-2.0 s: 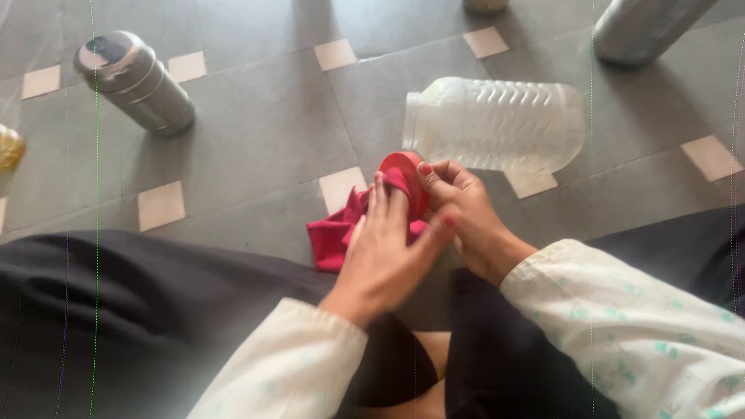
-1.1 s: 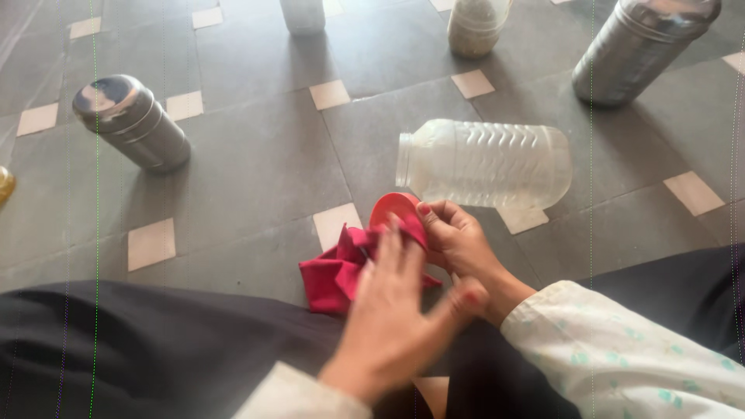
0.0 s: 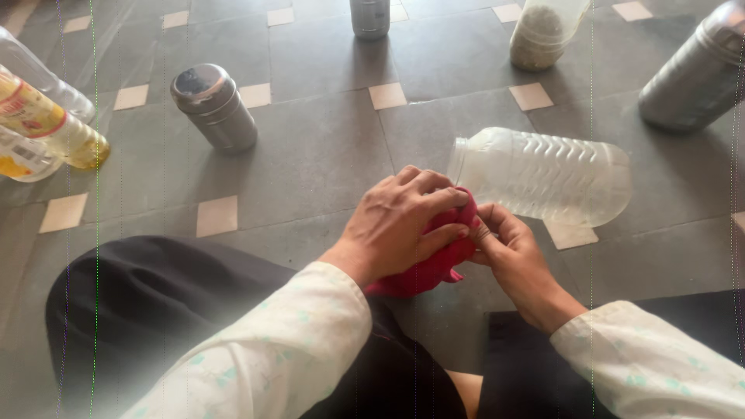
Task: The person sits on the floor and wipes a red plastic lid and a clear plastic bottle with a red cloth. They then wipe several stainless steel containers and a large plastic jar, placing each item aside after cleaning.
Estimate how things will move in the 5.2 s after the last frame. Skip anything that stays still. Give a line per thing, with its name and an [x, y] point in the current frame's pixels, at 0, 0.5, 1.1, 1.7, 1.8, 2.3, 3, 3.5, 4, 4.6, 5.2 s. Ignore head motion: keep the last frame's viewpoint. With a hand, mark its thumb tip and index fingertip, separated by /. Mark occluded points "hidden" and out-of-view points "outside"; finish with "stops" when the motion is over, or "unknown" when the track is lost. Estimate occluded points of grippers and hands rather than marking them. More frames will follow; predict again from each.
red plastic lid: [464, 215] [455, 242] [450, 246] [445, 254] [451, 257] [472, 214] [451, 255] [506, 215] [462, 252] [495, 194] [464, 246]
red cloth: [428, 254] [412, 250] [403, 243] [402, 263] [400, 266] [430, 272] [419, 295] [430, 269] [419, 291] [430, 262] [430, 291]
left hand: [463, 230]/[462, 200] [446, 226]/[441, 201] [438, 233]/[455, 221] [436, 251]/[429, 230] [433, 248]/[427, 234] [436, 205]/[444, 217] [437, 267]/[438, 250] [432, 208]/[453, 211] [444, 252]/[434, 240] [436, 192]/[447, 197] [447, 248]/[439, 245]
right hand: [472, 217]/[458, 222] [474, 223]/[460, 222] [468, 239]/[458, 231] [453, 250]/[447, 245] [459, 250]/[452, 245] [513, 199]/[488, 204] [456, 277]/[460, 257] [564, 200]/[550, 203] [454, 276]/[452, 243] [542, 194]/[527, 184] [467, 263]/[462, 235]

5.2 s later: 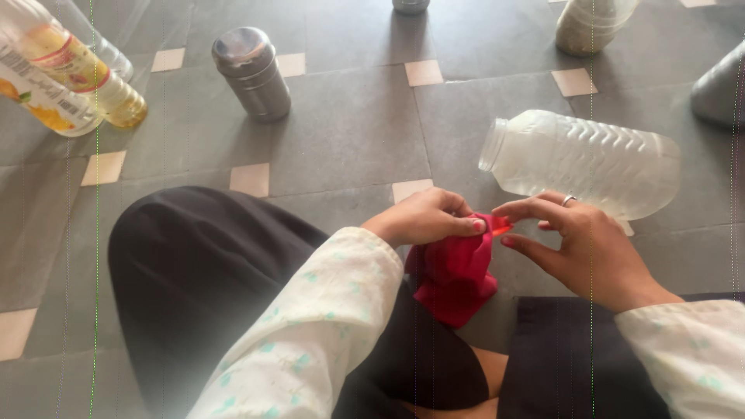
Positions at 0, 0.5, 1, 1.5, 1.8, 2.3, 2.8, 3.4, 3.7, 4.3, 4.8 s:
red plastic lid: [495, 226] [499, 214] [530, 192] [496, 230] [500, 211] [524, 203] [501, 232] [530, 206] [508, 237] [509, 225] [529, 211]
red cloth: [454, 270] [453, 261] [474, 259] [456, 271] [458, 259] [481, 264] [468, 277] [480, 258] [469, 272] [466, 263] [480, 265]
left hand: [476, 227]/[467, 225] [486, 210]/[484, 214] [490, 203]/[496, 209] [477, 231]/[471, 229] [487, 209]/[485, 214] [501, 205]/[500, 215] [484, 235]/[476, 238] [496, 194]/[504, 210] [493, 229]/[485, 237] [487, 209]/[485, 223] [496, 209]/[497, 224]
right hand: [499, 243]/[496, 214] [504, 225]/[501, 205] [547, 195]/[531, 181] [497, 250]/[485, 214] [506, 221]/[504, 198] [546, 200]/[529, 191] [497, 243]/[492, 224] [560, 191]/[542, 192] [514, 230]/[502, 199] [518, 225]/[511, 201] [544, 211]/[535, 185]

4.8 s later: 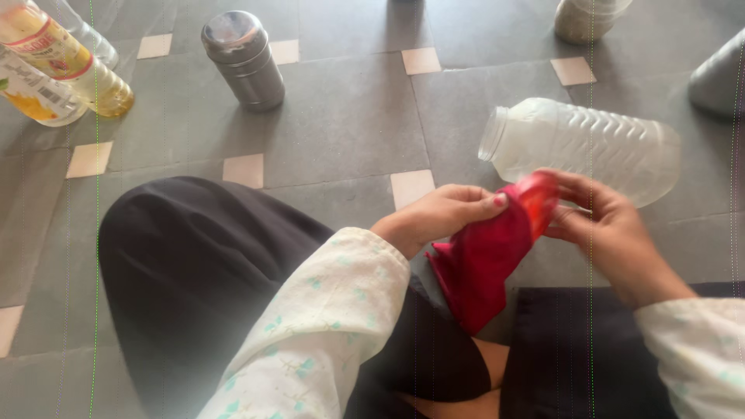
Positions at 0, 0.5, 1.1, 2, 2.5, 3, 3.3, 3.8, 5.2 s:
red plastic lid: [534, 204] [510, 236] [535, 198] [554, 195] [556, 214] [576, 205] [536, 217] [532, 231] [523, 260]
red cloth: [483, 258] [471, 271] [485, 256] [500, 253] [513, 267] [466, 215] [473, 228] [505, 288] [465, 174]
left hand: [500, 202]/[501, 217] [497, 219]/[489, 232] [500, 200]/[506, 215] [507, 187]/[522, 204] [542, 238]/[542, 226] [459, 152]/[451, 145] [544, 231]/[552, 224] [527, 256]/[517, 250] [452, 126]/[424, 112]
right hand: [550, 204]/[540, 178] [516, 237]/[505, 218] [556, 193]/[540, 183] [586, 184]/[570, 180] [587, 179]/[541, 186] [655, 169]/[556, 174] [589, 183]/[506, 196] [571, 196]/[510, 209] [473, 180]/[473, 156]

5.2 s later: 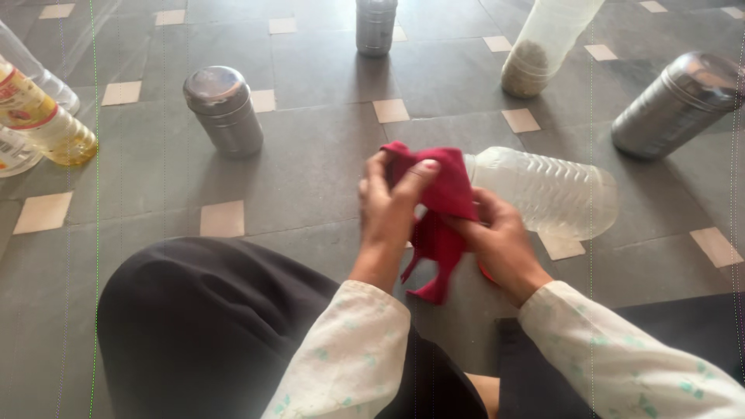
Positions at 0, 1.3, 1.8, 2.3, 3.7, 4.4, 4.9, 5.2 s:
red cloth: [440, 209] [406, 185] [417, 211] [417, 211] [398, 206] [446, 207] [429, 192] [425, 191]
clear ribbed plastic bottle: [539, 192] [464, 214] [468, 216] [466, 215] [467, 218] [465, 216] [480, 214] [481, 215]
left hand: [428, 169]/[400, 156] [411, 186]/[394, 158] [460, 240]/[454, 189] [465, 231]/[455, 187] [451, 206]/[424, 174] [526, 237]/[513, 196] [486, 207]/[473, 175] [479, 195]/[460, 171]
right hand: [448, 215]/[444, 193] [468, 262]/[465, 175] [469, 264]/[479, 169] [470, 262]/[474, 174] [502, 267]/[500, 175] [497, 260]/[502, 183] [496, 263]/[506, 174] [497, 265]/[506, 176]

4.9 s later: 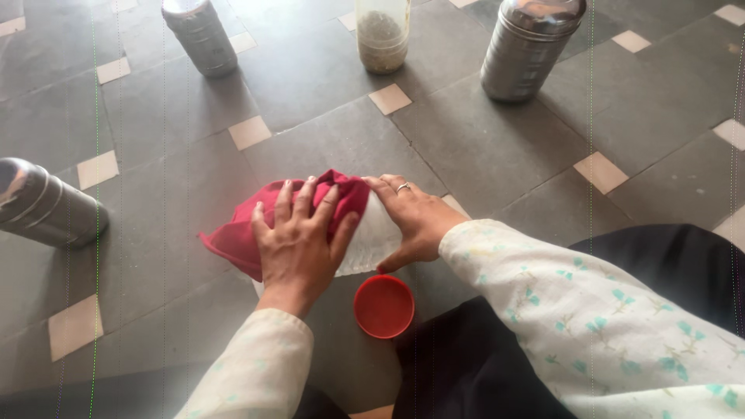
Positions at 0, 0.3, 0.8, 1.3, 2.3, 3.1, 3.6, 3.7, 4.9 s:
red cloth: [285, 221] [284, 219] [294, 236] [291, 211] [303, 226] [289, 200] [288, 220] [275, 224] [263, 212]
clear ribbed plastic bottle: [341, 230] [343, 232] [341, 233] [341, 229] [335, 226] [333, 227] [332, 228] [329, 228] [328, 221]
left hand: [352, 218]/[332, 186] [343, 207]/[322, 184] [369, 230]/[344, 199] [356, 192]/[335, 172] [375, 231]/[355, 197] [362, 178]/[345, 166] [354, 226]/[336, 189] [338, 229]/[319, 193] [305, 212]/[285, 180]
right hand: [381, 273]/[367, 174] [383, 274]/[368, 175] [383, 273]/[368, 175] [380, 270]/[377, 175] [374, 266]/[368, 173] [376, 270]/[376, 175] [377, 270]/[377, 166] [375, 271]/[379, 160] [371, 266]/[383, 162]

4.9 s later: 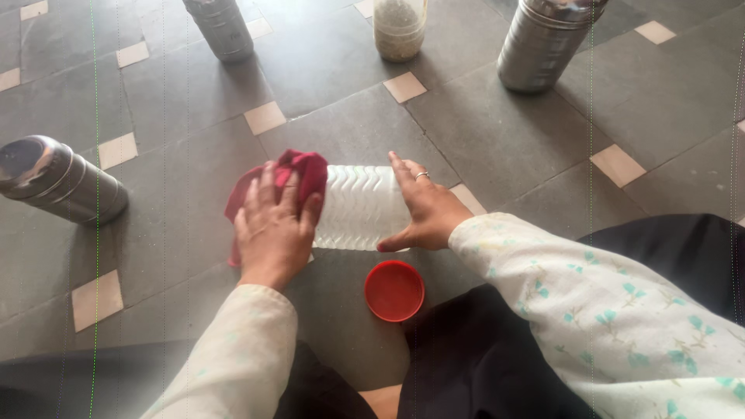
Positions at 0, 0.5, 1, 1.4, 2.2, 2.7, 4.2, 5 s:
red cloth: [277, 198] [312, 219] [269, 204] [257, 229] [299, 240] [318, 230] [344, 231] [322, 232]
clear ribbed plastic bottle: [340, 208] [330, 206] [327, 207] [327, 208] [369, 226] [383, 211] [332, 190] [314, 184]
left hand: [318, 199]/[299, 167] [375, 246]/[364, 203] [289, 204]/[268, 172] [231, 201]/[243, 197] [296, 197]/[309, 203] [323, 218]/[323, 209] [394, 277]/[382, 230] [368, 263]/[338, 213]
right hand: [382, 254]/[396, 152] [379, 253]/[394, 156] [376, 254]/[388, 159] [373, 256]/[383, 160] [373, 282]/[355, 174] [389, 258]/[383, 158] [404, 195]/[366, 200] [395, 211]/[363, 204]

